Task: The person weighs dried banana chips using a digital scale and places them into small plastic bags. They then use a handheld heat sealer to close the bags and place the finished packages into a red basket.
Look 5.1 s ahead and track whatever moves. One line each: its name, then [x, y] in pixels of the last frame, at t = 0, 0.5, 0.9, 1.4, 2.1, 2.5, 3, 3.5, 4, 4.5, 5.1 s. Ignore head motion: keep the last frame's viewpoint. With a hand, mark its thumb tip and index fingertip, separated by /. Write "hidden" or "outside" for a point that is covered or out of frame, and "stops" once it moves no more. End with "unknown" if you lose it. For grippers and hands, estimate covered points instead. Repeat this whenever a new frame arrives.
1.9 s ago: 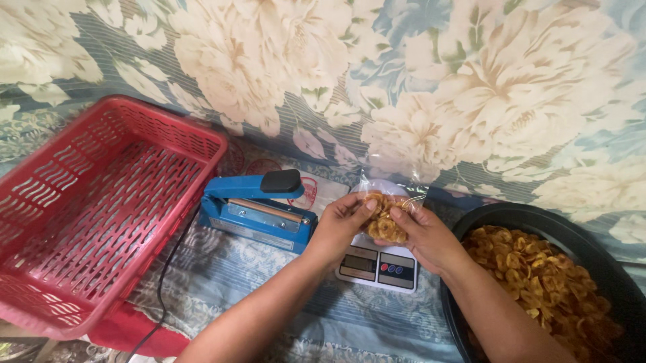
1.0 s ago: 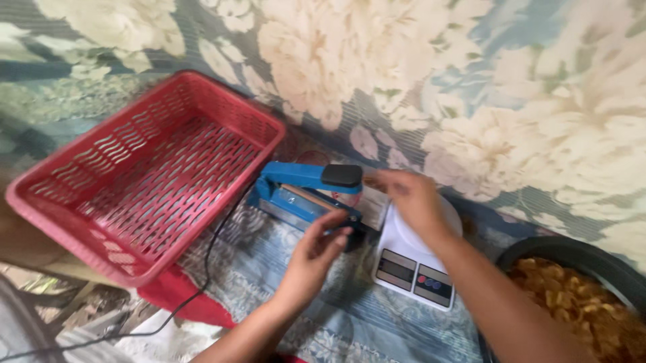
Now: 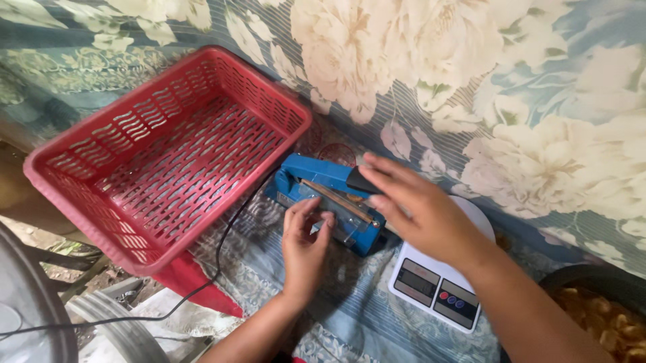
filled clear bag of banana chips: [333, 197] [329, 196] [330, 198] [330, 198] [333, 186] [334, 184] [335, 183] [338, 177] [340, 176] [340, 175] [352, 200]
blue heat sealer: [331, 194] [326, 195] [325, 194] [326, 194] [326, 197] [326, 199] [325, 200] [326, 197] [328, 196] [328, 196] [346, 197]
left hand: [331, 220]/[319, 199] [333, 220]/[316, 197] [329, 222]/[313, 198] [329, 223]/[311, 201] [332, 220]/[313, 198] [333, 218]/[314, 196] [331, 219]/[315, 197] [306, 213]/[295, 202] [322, 211]/[330, 223] [330, 213]/[334, 224] [346, 205]/[354, 215]
right hand: [376, 204]/[366, 172] [372, 214]/[362, 189] [371, 210]/[362, 185] [367, 202]/[358, 178] [371, 219]/[362, 192] [372, 222]/[363, 195] [373, 226]/[364, 199] [374, 224]/[364, 198] [376, 226]/[366, 197] [376, 224]/[367, 197] [391, 203]/[400, 148]

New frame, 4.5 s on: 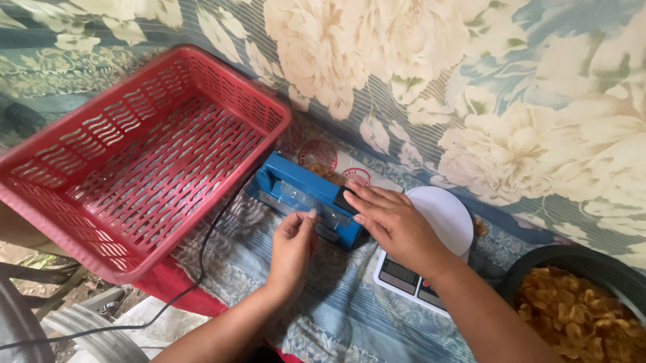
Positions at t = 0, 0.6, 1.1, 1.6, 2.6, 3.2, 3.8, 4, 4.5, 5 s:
filled clear bag of banana chips: [320, 173] [330, 196] [477, 216] [456, 220] [229, 96] [175, 150] stops
blue heat sealer: [307, 196] [319, 188] stops
left hand: [312, 213]/[317, 223] [327, 204]/[336, 213] [498, 200]/[497, 211] [467, 226]/[476, 203] [187, 58]/[183, 62] [379, 154]/[377, 110] [482, 208]/[494, 186] [483, 206]/[496, 185] [482, 209]/[494, 185] [524, 199]/[531, 195]
right hand: [358, 221]/[347, 194] [369, 199]/[374, 144] [463, 235]/[460, 228] [483, 231]/[465, 212] [402, 208]/[397, 198] [393, 223]/[388, 220] [396, 202]/[381, 184] [384, 221]/[382, 198] [436, 195]/[430, 186] outside

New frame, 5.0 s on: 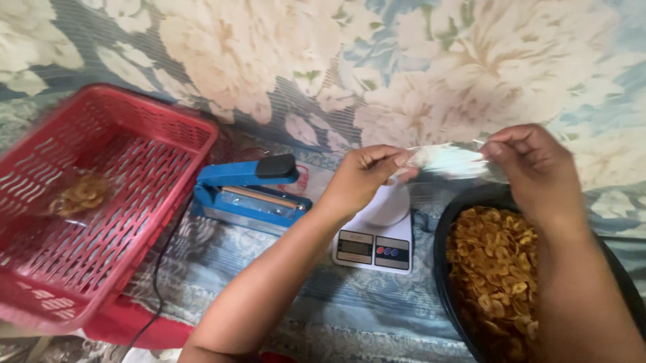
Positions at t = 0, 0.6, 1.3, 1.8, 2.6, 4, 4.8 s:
small clear plastic bag: [447, 161] [426, 171] [448, 188] [461, 207] [453, 197] [449, 201] [449, 181]
left hand: [401, 158]/[408, 155] [433, 167]/[418, 173] [456, 186]/[453, 186] [457, 205]/[462, 197] [441, 191]/[451, 176] [443, 204]/[451, 182] [435, 189]/[447, 169]
right hand: [493, 145]/[494, 140] [492, 168]/[524, 150] [448, 195]/[447, 179] [476, 225]/[479, 228] [466, 181]/[469, 187] [469, 195]/[486, 203] [453, 178]/[463, 157]

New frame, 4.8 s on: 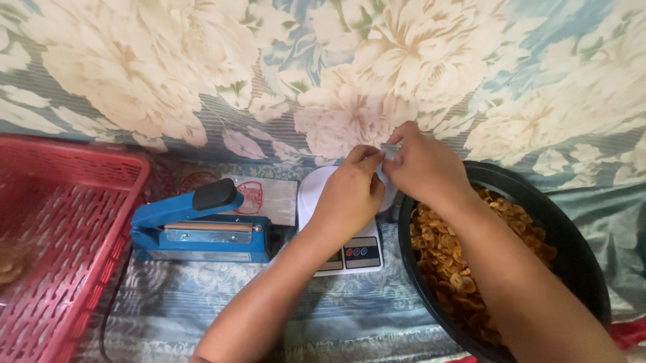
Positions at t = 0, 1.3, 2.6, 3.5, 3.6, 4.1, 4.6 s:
small clear plastic bag: [389, 169] [386, 182] [398, 166] [368, 173] [369, 174] [367, 171] [361, 167]
left hand: [376, 181]/[383, 158] [374, 183]/[380, 156] [411, 206]/[376, 110] [379, 185]/[358, 132] [377, 187]/[355, 136] [378, 190]/[351, 143] [378, 190]/[344, 144]
right hand: [393, 165]/[398, 142] [395, 163]/[395, 153] [423, 151]/[403, 137] [451, 193]/[445, 183] [457, 219]/[456, 210] [453, 219]/[454, 213] [385, 151]/[384, 137]

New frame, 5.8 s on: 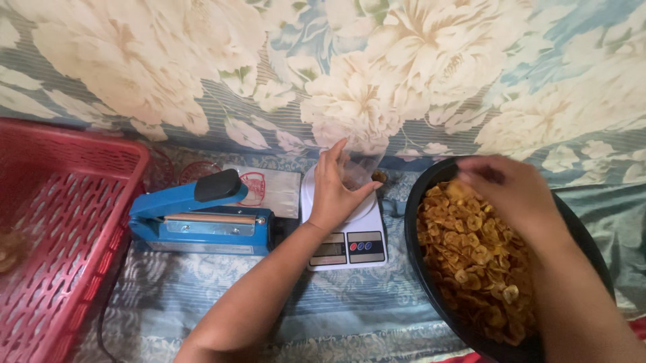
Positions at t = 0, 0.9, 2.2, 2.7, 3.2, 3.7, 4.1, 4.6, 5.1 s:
banana chip: [459, 189] [369, 141] [360, 159] hidden hidden hidden hidden hidden hidden
banana chip: hidden hidden hidden hidden [475, 213] [364, 147] hidden hidden hidden
banana chip: hidden hidden hidden hidden hidden hidden hidden [476, 201] [366, 155]
right hand: [465, 178]/[463, 166] [375, 133]/[376, 121] [373, 149]/[376, 133] [471, 255]/[473, 223] [478, 205]/[475, 202] [369, 144]/[370, 128] [473, 202]/[476, 188] [486, 201]/[483, 195] [376, 150]/[376, 136]

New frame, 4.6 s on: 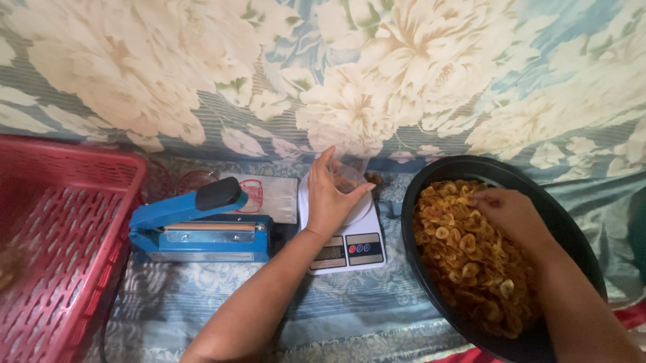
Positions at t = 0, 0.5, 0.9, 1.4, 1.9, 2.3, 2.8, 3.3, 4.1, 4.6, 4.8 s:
banana chip: [466, 202] [359, 160] hidden hidden hidden hidden hidden hidden hidden hidden hidden
banana chip: hidden hidden hidden [463, 233] [452, 182] [345, 170] hidden hidden hidden hidden hidden
banana chip: hidden hidden hidden hidden hidden hidden hidden hidden hidden [426, 199] [419, 177]
right hand: [475, 201]/[472, 196] [368, 155]/[367, 142] [459, 229]/[469, 212] [469, 236]/[470, 227] [460, 184]/[464, 187] [366, 159]/[369, 148] [460, 243]/[475, 215] [474, 212]/[465, 205] [423, 212]/[428, 204] [430, 207]/[430, 199] [429, 179]/[430, 175]

